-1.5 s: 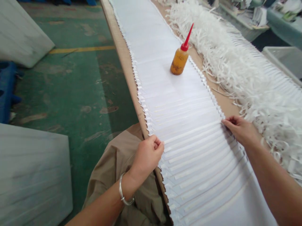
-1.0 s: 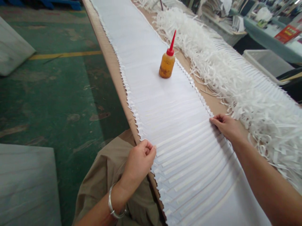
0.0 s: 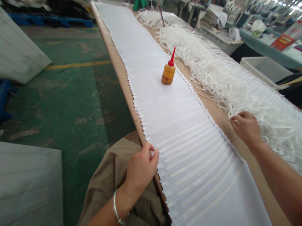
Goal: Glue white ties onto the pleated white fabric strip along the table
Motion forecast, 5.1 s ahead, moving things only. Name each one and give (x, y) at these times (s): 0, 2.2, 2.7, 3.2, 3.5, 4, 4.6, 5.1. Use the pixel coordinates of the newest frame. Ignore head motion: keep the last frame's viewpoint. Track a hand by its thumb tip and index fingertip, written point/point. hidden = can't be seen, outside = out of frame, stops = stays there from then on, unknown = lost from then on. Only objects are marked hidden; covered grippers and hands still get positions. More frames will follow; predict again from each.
white fabric tie: (233, 117) (179, 127) (177, 128) (180, 128) stops
white fabric tie: hidden hidden hidden (221, 108) (209, 146) (184, 156) (185, 126) (184, 124)
left hand: (157, 152)/(155, 153) (153, 142)/(154, 145) (153, 142)/(152, 146) (154, 151)/(154, 152) (189, 165)/(195, 158) (162, 163)/(162, 168) (154, 138)/(153, 141) (154, 136)/(153, 140)
right hand: (231, 120)/(231, 121) (206, 118)/(210, 120) unknown

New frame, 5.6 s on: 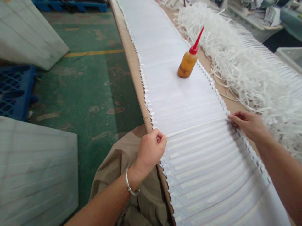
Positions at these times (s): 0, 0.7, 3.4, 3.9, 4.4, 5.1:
left hand: (164, 137)/(163, 142) (163, 139)/(163, 142) (161, 132)/(161, 136) stops
right hand: (228, 116)/(231, 120) (226, 118)/(229, 121) (230, 114)/(232, 118) (227, 112)/(230, 116) (226, 112)/(227, 117) (223, 113)/(225, 117)

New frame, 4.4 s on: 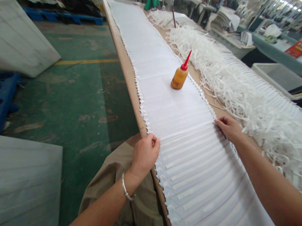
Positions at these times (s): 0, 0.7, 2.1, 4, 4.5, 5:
white fabric tie: hidden hidden (202, 174) (186, 127) (187, 128) (191, 133)
left hand: (158, 141)/(157, 145) (157, 141)/(157, 146) (182, 167)/(184, 173) (157, 136)/(157, 140) (157, 136)/(157, 140) (158, 145)/(160, 144)
right hand: (216, 121)/(217, 125) (214, 122)/(215, 124) (214, 170)/(212, 171) (212, 118)/(215, 121) (211, 119)/(214, 120) (226, 132)/(228, 132)

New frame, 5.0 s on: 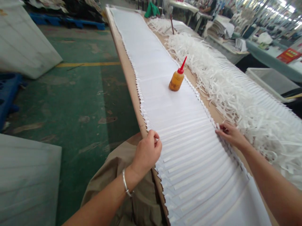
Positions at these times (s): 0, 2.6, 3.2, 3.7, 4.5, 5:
white fabric tie: (218, 127) (181, 122) hidden hidden hidden hidden
white fabric tie: hidden hidden (222, 109) (248, 133) (181, 142) (180, 117)
left hand: (157, 141)/(158, 139) (153, 129)/(153, 132) (138, 143)/(135, 142) (180, 156)/(184, 152) (154, 144)/(153, 147) (153, 125)/(154, 129)
right hand: (219, 129)/(221, 130) (203, 115)/(207, 118) (223, 111)/(225, 112) (236, 137)/(238, 141) (207, 139)/(211, 144) unknown

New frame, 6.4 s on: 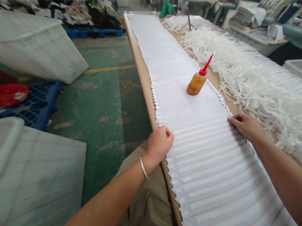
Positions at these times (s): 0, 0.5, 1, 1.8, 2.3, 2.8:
white fabric tie: hidden (252, 114) (265, 134) (203, 140) (203, 123) (200, 122)
left hand: (169, 134)/(169, 138) (163, 143)/(164, 141) (196, 162)/(202, 159) (172, 143)/(170, 147) (168, 130)/(169, 133) (167, 130)/(168, 133)
right hand: (229, 119)/(232, 122) (251, 113)/(252, 115) (265, 142)/(266, 148) (236, 142)/(233, 143) (233, 115)/(237, 118) (229, 114)/(233, 117)

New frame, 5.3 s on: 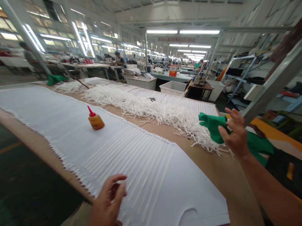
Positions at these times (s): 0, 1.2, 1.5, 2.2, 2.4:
green cloth rag: (214, 126) (168, 170) (164, 171) (153, 175) (147, 180)
right hand: (218, 127)/(222, 130) (175, 166)/(165, 167) unknown

